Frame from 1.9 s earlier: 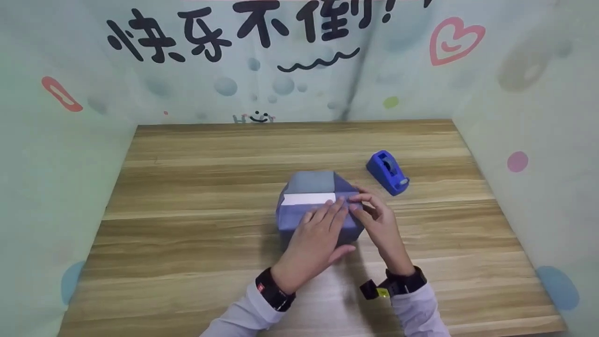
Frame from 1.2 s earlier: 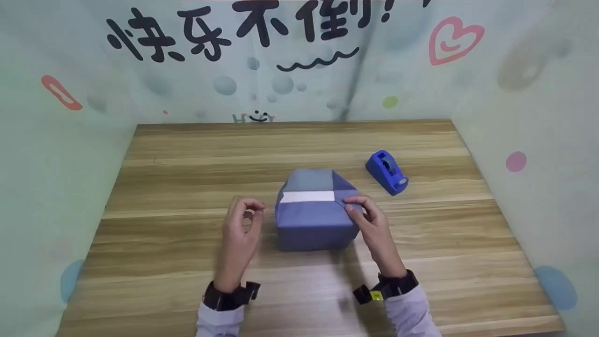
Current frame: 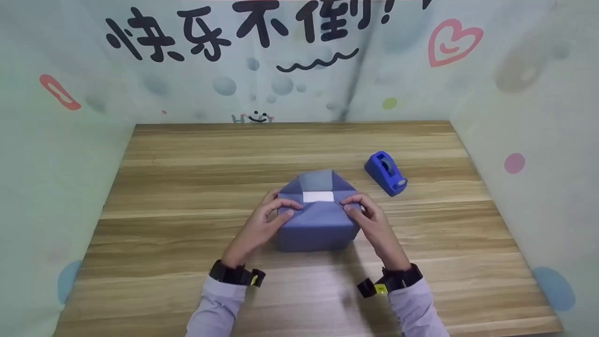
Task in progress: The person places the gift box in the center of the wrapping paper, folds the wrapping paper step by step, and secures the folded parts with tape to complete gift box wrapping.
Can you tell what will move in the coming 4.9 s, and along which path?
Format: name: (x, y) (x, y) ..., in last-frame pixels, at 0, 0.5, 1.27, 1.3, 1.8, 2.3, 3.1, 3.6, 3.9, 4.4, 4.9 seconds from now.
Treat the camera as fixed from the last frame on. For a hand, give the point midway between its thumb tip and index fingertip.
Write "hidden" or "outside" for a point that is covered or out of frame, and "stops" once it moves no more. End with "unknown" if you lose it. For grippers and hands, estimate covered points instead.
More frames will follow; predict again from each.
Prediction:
left hand: (296, 204) (300, 197) (290, 204) (289, 204) (292, 200) (297, 196) (290, 186) (291, 190) (293, 189) (291, 194) (298, 209)

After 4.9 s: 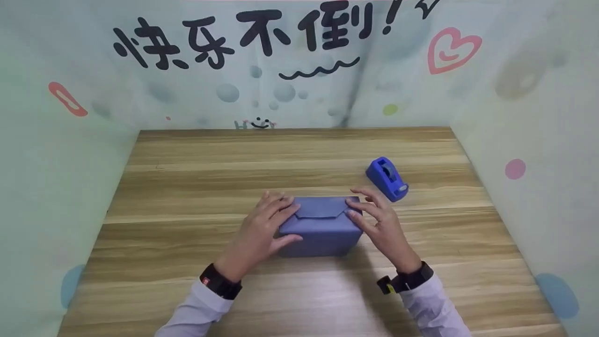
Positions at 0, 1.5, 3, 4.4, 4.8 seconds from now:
right hand: (346, 201) (398, 180) (408, 166) (406, 185) (406, 184)

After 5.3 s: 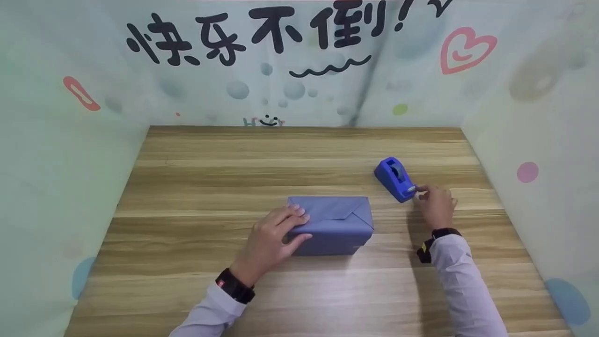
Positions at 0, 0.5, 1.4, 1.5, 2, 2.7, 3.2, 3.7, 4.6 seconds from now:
piece of clear tape: (416, 190) (417, 193) (335, 210) (330, 216) (327, 221) (327, 225) (326, 227) (326, 223) hidden
left hand: (308, 220) (308, 220) (312, 220) (315, 219) (316, 224) (317, 227) (318, 230) (319, 226) (302, 214)
right hand: (418, 186) (416, 187) (340, 207) (338, 210) (337, 214) (340, 214) (328, 225) (329, 226) (333, 211)

